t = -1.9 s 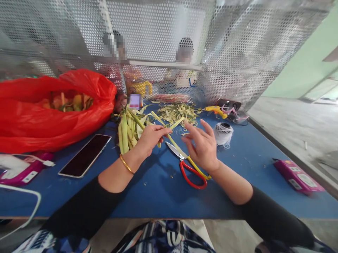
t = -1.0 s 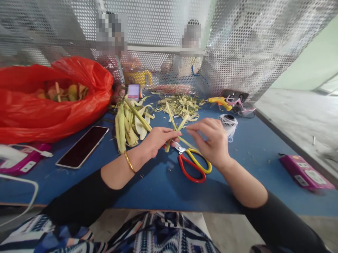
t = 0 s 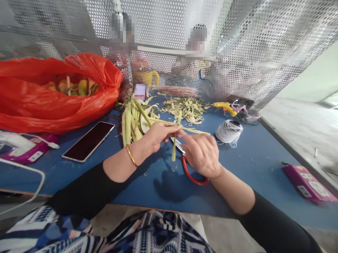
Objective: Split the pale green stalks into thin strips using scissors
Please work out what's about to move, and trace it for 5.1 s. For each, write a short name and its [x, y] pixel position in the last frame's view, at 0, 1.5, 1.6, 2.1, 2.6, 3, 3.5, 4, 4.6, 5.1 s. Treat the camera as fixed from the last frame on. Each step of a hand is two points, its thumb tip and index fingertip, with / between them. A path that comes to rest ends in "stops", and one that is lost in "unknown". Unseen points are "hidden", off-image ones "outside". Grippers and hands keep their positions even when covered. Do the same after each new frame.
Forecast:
crossed pale green stalk strips: [177, 129] [186, 144] [186, 147] [191, 154] [182, 136] [187, 143] [182, 136] [183, 131] stops
left hand: [183, 129]/[183, 131] [192, 143]/[190, 151] [193, 147]/[189, 155] [195, 157]/[188, 164] [185, 127]/[188, 139] [190, 141]/[188, 149] [186, 134]/[185, 139] [186, 133]/[186, 134] [186, 134]/[184, 132] [182, 129]/[184, 129]
right hand: [182, 145]/[176, 138] [198, 127]/[200, 122] [193, 131]/[192, 129] [186, 138]/[189, 143] [201, 122]/[200, 128] [192, 131]/[192, 138] [188, 139]/[195, 150] [192, 138]/[185, 136] [187, 147]/[181, 151] [195, 140]/[189, 144]

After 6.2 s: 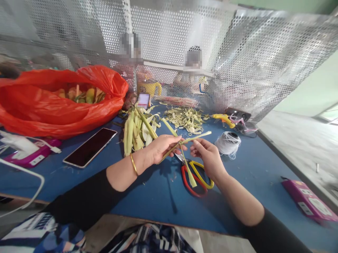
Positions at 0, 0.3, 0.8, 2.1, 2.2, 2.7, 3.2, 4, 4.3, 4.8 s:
crossed pale green stalk strips: [181, 143] [184, 151] [181, 142] [182, 148] [182, 148] [181, 145] [182, 146] [183, 146] [179, 141] [187, 148]
left hand: [182, 138]/[185, 143] [189, 153]/[186, 157] [187, 143]/[185, 146] [185, 143]/[187, 152] [185, 143]/[187, 149] [185, 147]/[185, 146] [191, 151]/[187, 150] [188, 149]/[187, 148] [182, 143]/[181, 142] [190, 155]/[190, 156]
right hand: [192, 141]/[190, 144] [193, 141]/[191, 147] [184, 147]/[187, 157] [188, 151]/[186, 155] [187, 151]/[186, 155] [186, 152]/[182, 153] [177, 158]/[175, 161] [187, 144]/[189, 151] [189, 152]/[181, 149] [192, 145]/[193, 151]

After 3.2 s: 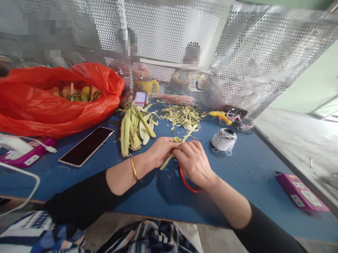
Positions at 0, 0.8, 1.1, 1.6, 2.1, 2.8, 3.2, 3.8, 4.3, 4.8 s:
left hand: [188, 148]/[184, 147] [185, 146]/[184, 145] [179, 140]/[177, 139] [186, 152]/[187, 152] [187, 145]/[184, 147] [183, 142]/[180, 142] [183, 141]/[179, 141] [182, 144]/[181, 144] stops
right hand: [174, 155]/[172, 158] [184, 142]/[186, 148] [185, 149]/[177, 146] [189, 142]/[190, 148] [189, 140]/[188, 141] [188, 145]/[186, 150] [194, 135]/[191, 138] [188, 142]/[191, 149] [186, 145]/[191, 153] [187, 146]/[191, 153]

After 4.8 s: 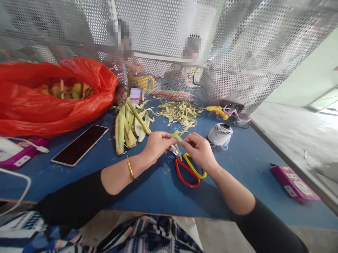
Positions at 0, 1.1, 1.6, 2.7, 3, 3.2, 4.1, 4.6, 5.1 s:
crossed pale green stalk strips: [177, 137] [179, 138] [179, 138] [181, 145] [183, 155] [186, 159] [180, 142] [178, 144] [174, 136]
left hand: [177, 141]/[177, 141] [177, 143]/[178, 142] [178, 143]/[179, 142] [178, 148]/[182, 148] [179, 157]/[182, 161] [182, 165]/[182, 171] [187, 149]/[184, 153] [184, 147]/[181, 149] [183, 140]/[177, 143]
right hand: [182, 142]/[186, 149] [182, 142]/[186, 149] [182, 141]/[184, 148] [183, 144]/[181, 146] [184, 142]/[184, 147] [185, 138]/[188, 143] [191, 130]/[189, 130] [185, 133]/[185, 138] [172, 151]/[171, 153]

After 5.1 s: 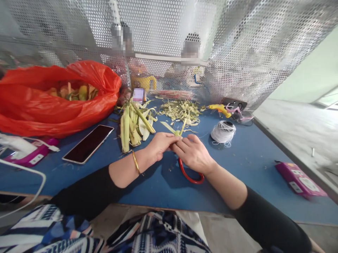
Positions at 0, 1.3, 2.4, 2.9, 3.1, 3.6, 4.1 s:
crossed pale green stalk strips: [178, 134] [177, 134] [184, 149] [187, 150] [183, 145] [181, 143] [179, 134]
left hand: [187, 138]/[181, 141] [184, 135]/[181, 134] [196, 155]/[186, 157] [197, 159]/[185, 162] [190, 146]/[188, 152] [187, 141]/[187, 147] [184, 131]/[185, 137]
right hand: [177, 148]/[175, 151] [185, 138]/[187, 147] [181, 142]/[184, 148] [184, 138]/[187, 146] [194, 129]/[191, 132] [191, 126]/[193, 133] [204, 124]/[203, 130]

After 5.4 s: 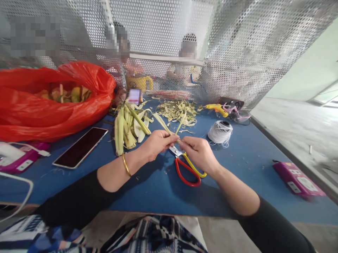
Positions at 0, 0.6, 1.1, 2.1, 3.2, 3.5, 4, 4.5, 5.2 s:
crossed pale green stalk strips: [175, 136] [174, 135] [177, 139] [173, 138] [179, 136] [176, 144] [176, 145] [180, 155] [177, 141]
left hand: [184, 137]/[174, 144] [182, 135]/[179, 139] [184, 137]/[177, 147] [176, 137]/[177, 142] [176, 137]/[182, 137] [181, 139]/[182, 142] [183, 144]/[180, 145] [187, 155]/[184, 164] [176, 139]/[180, 139]
right hand: [179, 142]/[184, 153] [181, 143]/[187, 154] [184, 132]/[184, 139] [178, 143]/[184, 153] [187, 135]/[180, 137] [184, 138]/[180, 141] [185, 137]/[184, 145] [176, 142]/[176, 144] [182, 140]/[181, 144]

